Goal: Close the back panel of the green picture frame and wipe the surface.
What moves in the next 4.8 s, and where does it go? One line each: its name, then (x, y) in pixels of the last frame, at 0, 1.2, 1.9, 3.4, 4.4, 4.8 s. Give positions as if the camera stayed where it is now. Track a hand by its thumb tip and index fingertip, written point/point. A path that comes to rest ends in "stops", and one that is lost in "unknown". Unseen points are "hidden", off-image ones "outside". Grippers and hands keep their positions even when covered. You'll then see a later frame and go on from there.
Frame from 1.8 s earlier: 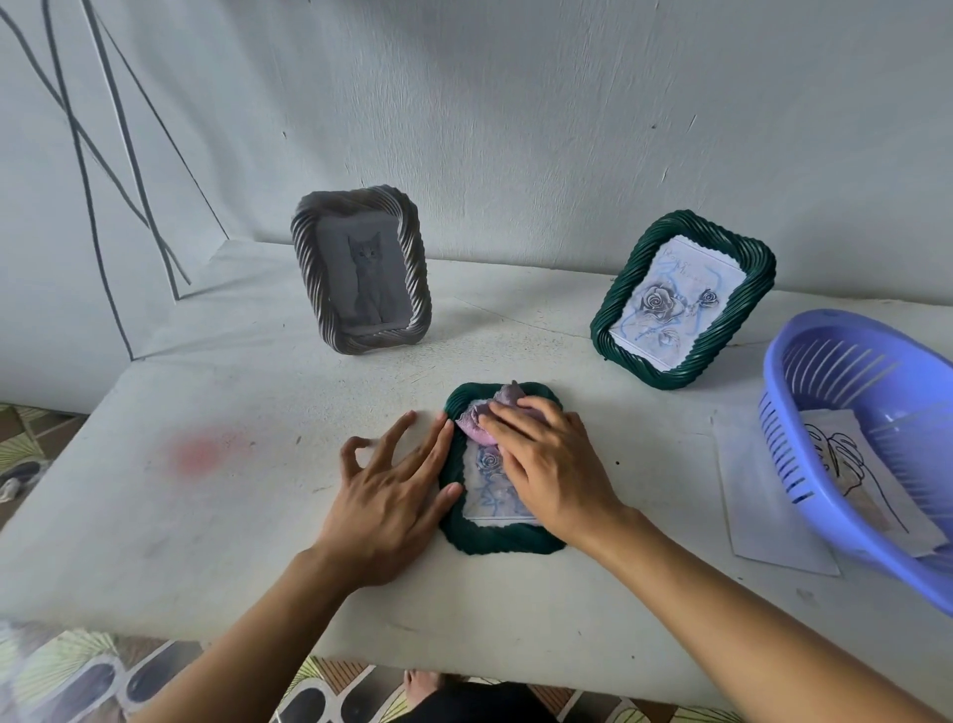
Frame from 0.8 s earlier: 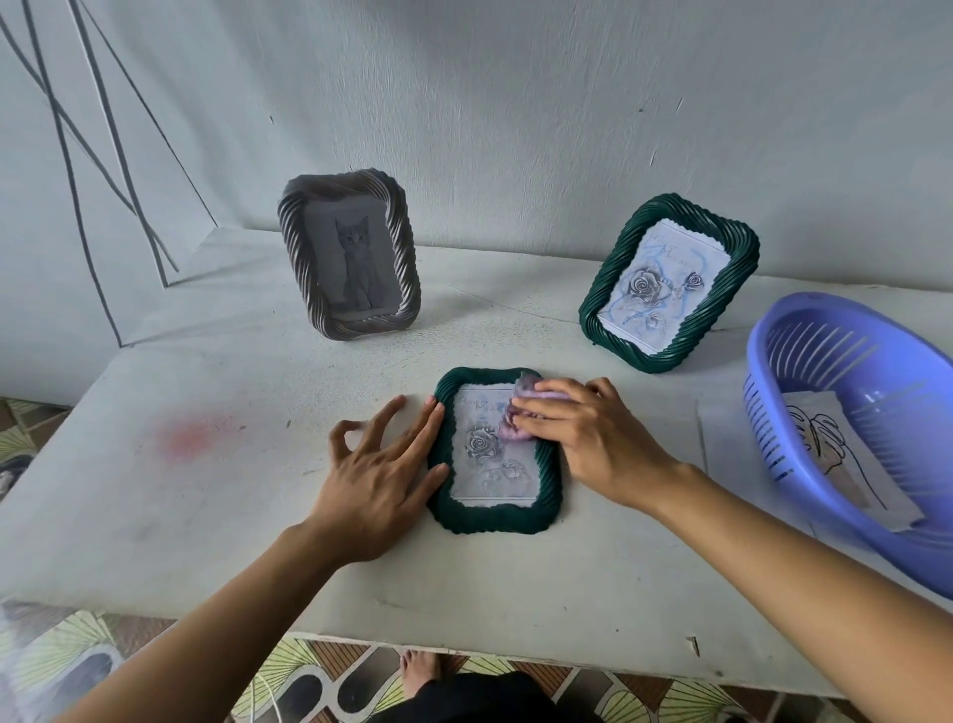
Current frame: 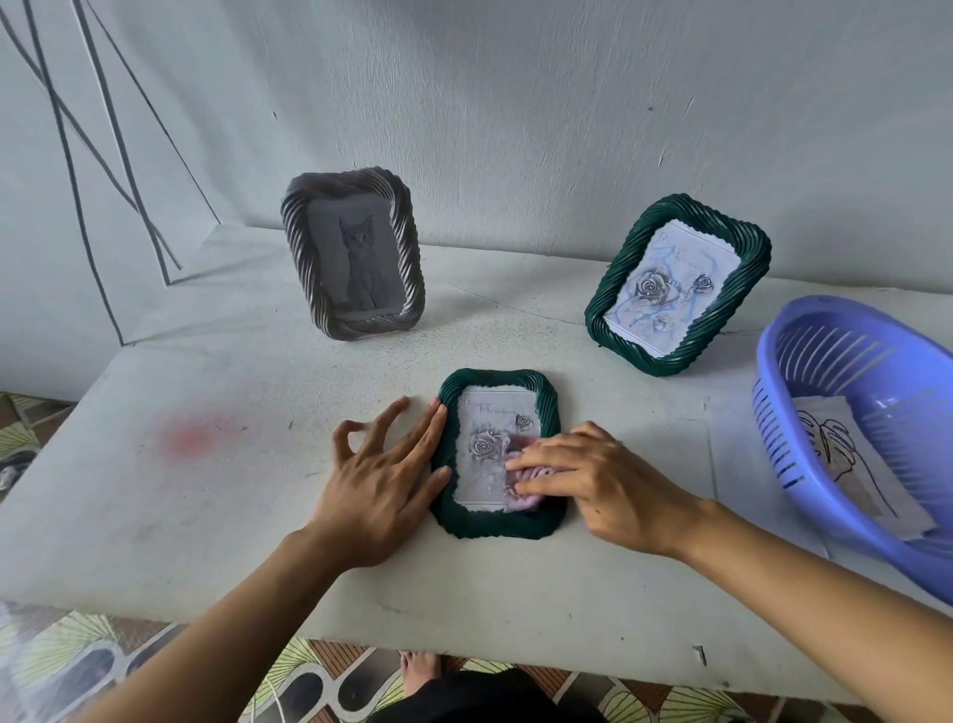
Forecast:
pink-purple cloth: (526, 476) (502, 387) (502, 496) (504, 390) (519, 379) (541, 371)
left hand: (441, 464)/(441, 404) (441, 463)/(443, 402) (441, 464)/(442, 403) (441, 463)/(445, 402) (453, 464)/(447, 401) (501, 392)/(515, 388)
right hand: (570, 475)/(519, 485) (525, 425)/(488, 398) (552, 490)/(502, 501) (533, 419)/(492, 402) (555, 392)/(519, 380) (557, 384)/(554, 360)

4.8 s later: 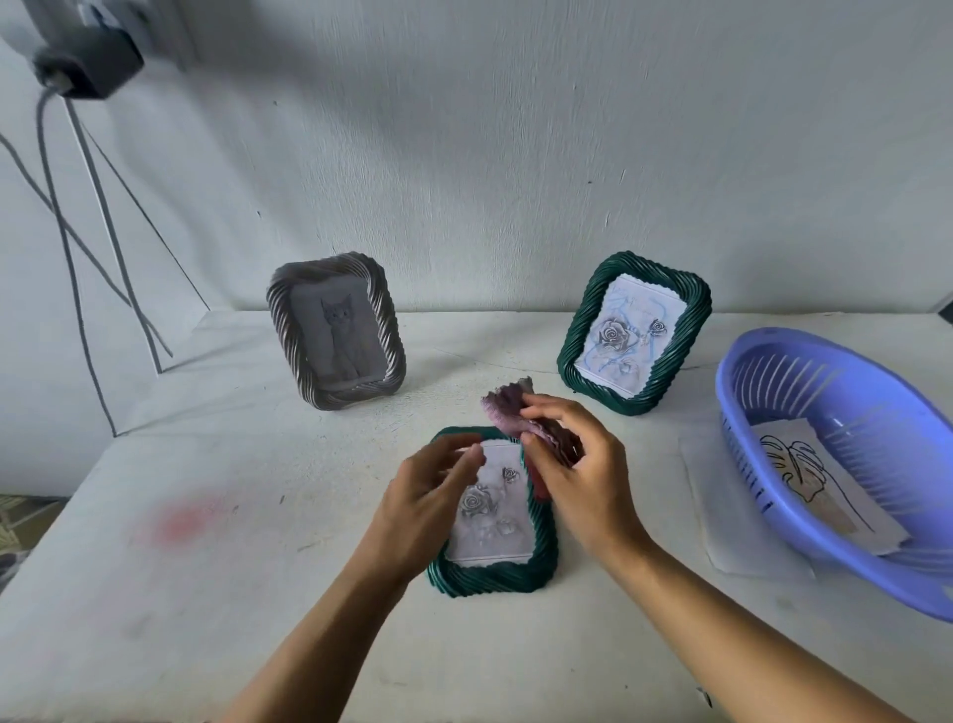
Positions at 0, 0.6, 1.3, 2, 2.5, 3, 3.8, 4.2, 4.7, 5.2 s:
green woven picture frame: (493, 513) (493, 513) (493, 513) (493, 513) (492, 509) (497, 435) (486, 280) (485, 308) stops
pink-purple cloth: (524, 420) (437, 455) (293, 488) (301, 466) (270, 481) stops
left hand: (479, 448)/(493, 442) (420, 446)/(426, 421) (264, 475)/(295, 461) (290, 496)/(308, 456) (436, 484)/(434, 475) (439, 422)/(432, 386) (440, 281)/(435, 246) (438, 323)/(432, 287) (435, 332)/(432, 290) (458, 325)/(432, 282)
right hand: (533, 434)/(526, 412) (508, 451)/(484, 434) (518, 459)/(517, 442) (518, 469)/(520, 443) (535, 468)/(545, 461) (548, 402)/(550, 370) (532, 273)/(541, 240) (532, 310)/(542, 274) (528, 315)/(541, 282) (529, 320)/(545, 285)

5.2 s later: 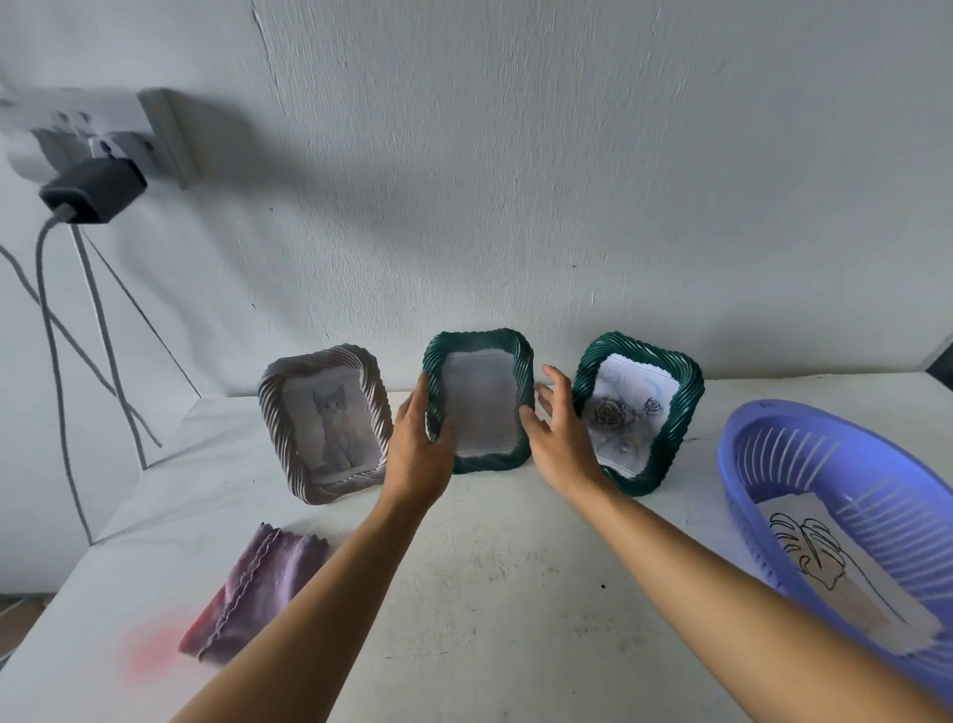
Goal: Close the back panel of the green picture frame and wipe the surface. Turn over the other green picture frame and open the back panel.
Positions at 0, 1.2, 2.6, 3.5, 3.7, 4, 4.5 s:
green woven picture frame with blue-marked pane: (636, 413) (630, 413) (573, 564) (514, 590) (493, 594) (491, 614) (484, 608)
brown cardboard back panel: hidden hidden hidden hidden (494, 606) (484, 629) (482, 613)
rose drawing paper: (628, 414) (625, 414) (567, 560) hidden hidden hidden hidden
left hand: (452, 413)/(424, 370) (573, 393)/(570, 357) (503, 574)/(511, 537) (459, 553)/(482, 529) (452, 579)/(444, 533) (426, 630)/(434, 582) (424, 615)/(443, 570)
right hand: (524, 405)/(538, 368) (678, 405)/(684, 375) (595, 481)/(596, 470) (470, 507)/(467, 499) (482, 519)/(463, 528) (480, 588)/(480, 557) (480, 588)/(480, 550)

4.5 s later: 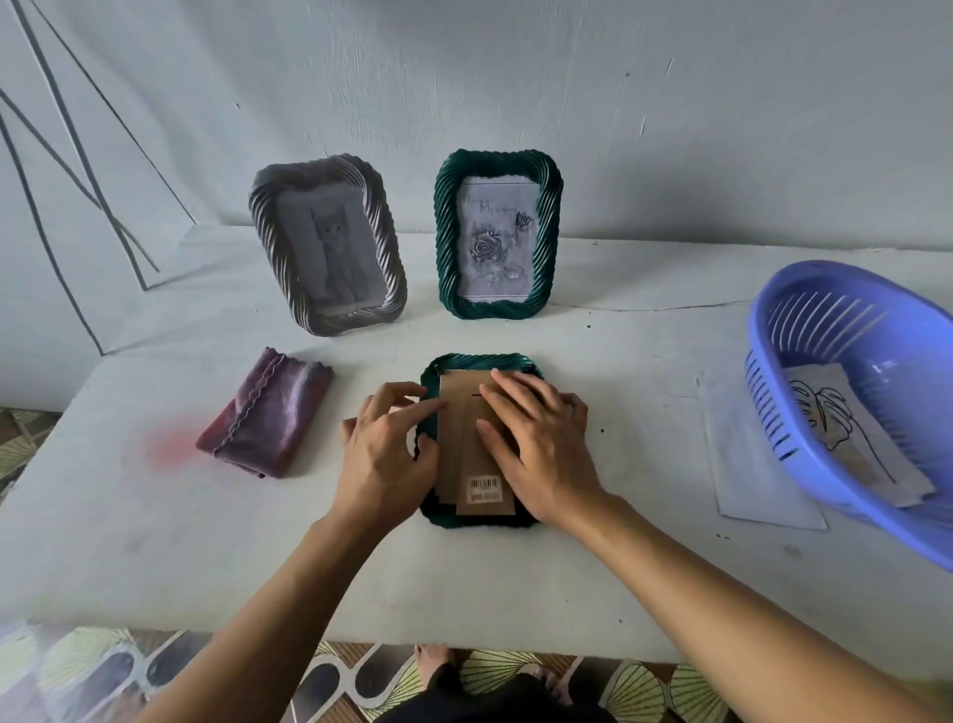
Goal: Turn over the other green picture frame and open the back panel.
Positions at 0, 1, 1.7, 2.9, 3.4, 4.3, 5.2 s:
brown cardboard back panel: (476, 443) (476, 443) (476, 443) (476, 443) (476, 443) (487, 439) (489, 423)
left hand: (426, 437)/(446, 401) (448, 416)/(438, 366) (452, 416)/(442, 359) (430, 484)/(435, 430) (421, 480)/(434, 429) (488, 438)/(474, 410) (484, 423)/(494, 383)
right hand: (482, 419)/(484, 388) (510, 414)/(529, 378) (510, 412)/(527, 364) (526, 482)/(524, 423) (545, 475)/(525, 426) (551, 415)/(536, 391) (548, 415)/(528, 386)

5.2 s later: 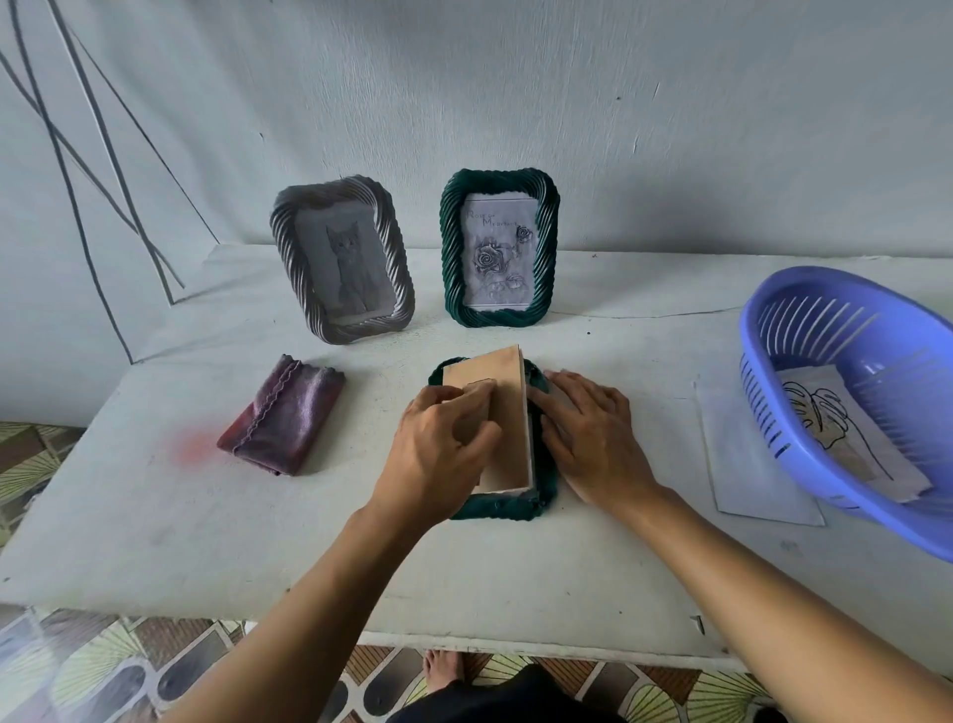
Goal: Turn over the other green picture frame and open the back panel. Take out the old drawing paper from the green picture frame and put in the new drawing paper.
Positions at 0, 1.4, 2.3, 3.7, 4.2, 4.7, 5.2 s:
brown cardboard back panel: (491, 420) (393, 443) (385, 439) stops
rose drawing paper: hidden (504, 426) (504, 426) (498, 423) (562, 398) (688, 416) (745, 434)
purple plastic basket: (855, 402) (855, 402) (855, 402) (855, 402) (904, 415) (900, 407) (907, 394)
left hand: (487, 419)/(497, 383) (407, 425)/(419, 407) (491, 422)/(461, 397) (472, 420)/(472, 401) (539, 397)/(541, 344) (645, 420)/(644, 373) (709, 433)/(704, 382)
right hand: (549, 416)/(531, 389) (565, 414)/(545, 390) (566, 420)/(550, 390) (571, 398)/(563, 374) (704, 378)/(720, 327) (754, 364)/(747, 329) (773, 342)/(766, 308)

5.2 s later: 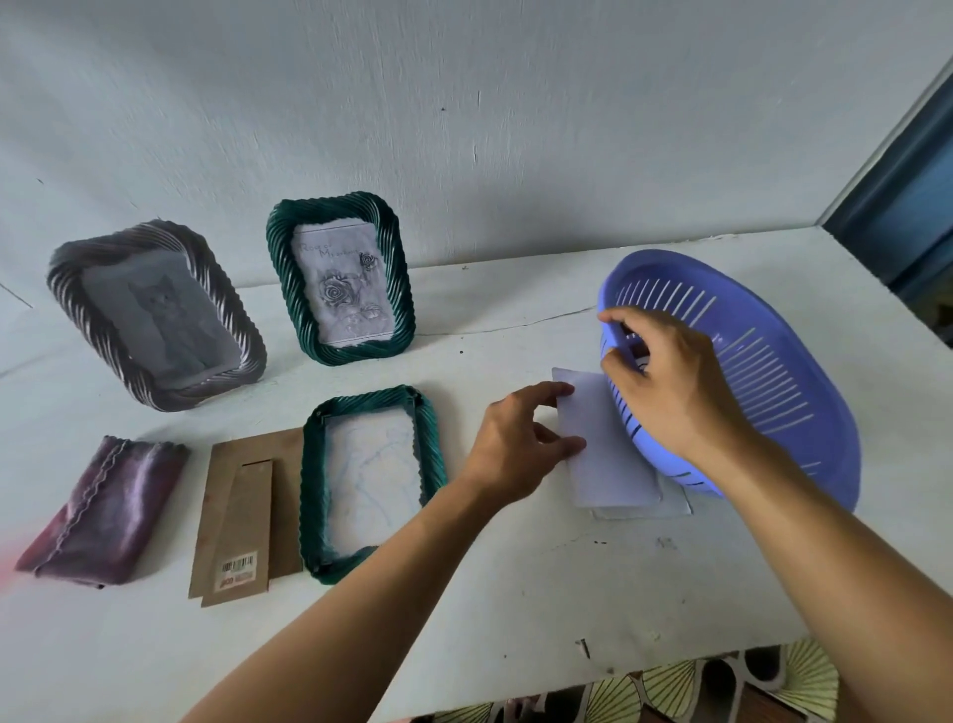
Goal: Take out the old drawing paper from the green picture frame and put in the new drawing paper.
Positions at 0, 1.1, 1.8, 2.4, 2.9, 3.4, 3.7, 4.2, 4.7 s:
rose drawing paper: (606, 440) (615, 470) stops
leaf drawing paper: hidden hidden (679, 419) (692, 376) (558, 346) (360, 458) (358, 468) (370, 486) (370, 479)
purple plastic basket: (733, 380) (722, 389) (709, 394) stops
left hand: (576, 442)/(568, 390) (548, 373)/(552, 360) (615, 378)/(588, 321) (621, 376)/(602, 335) (542, 316)/(542, 290) (322, 458)/(317, 401) (327, 468)/(302, 394) (324, 495)/(332, 470) (336, 487)/(334, 464)
right hand: (613, 346)/(604, 312) (585, 372)/(598, 357) (658, 401)/(696, 379) (700, 321)/(703, 322) (568, 264)/(542, 305) (389, 442)/(373, 413) (386, 452)/(382, 414) (396, 471)/(400, 438) (396, 464)/(404, 436)

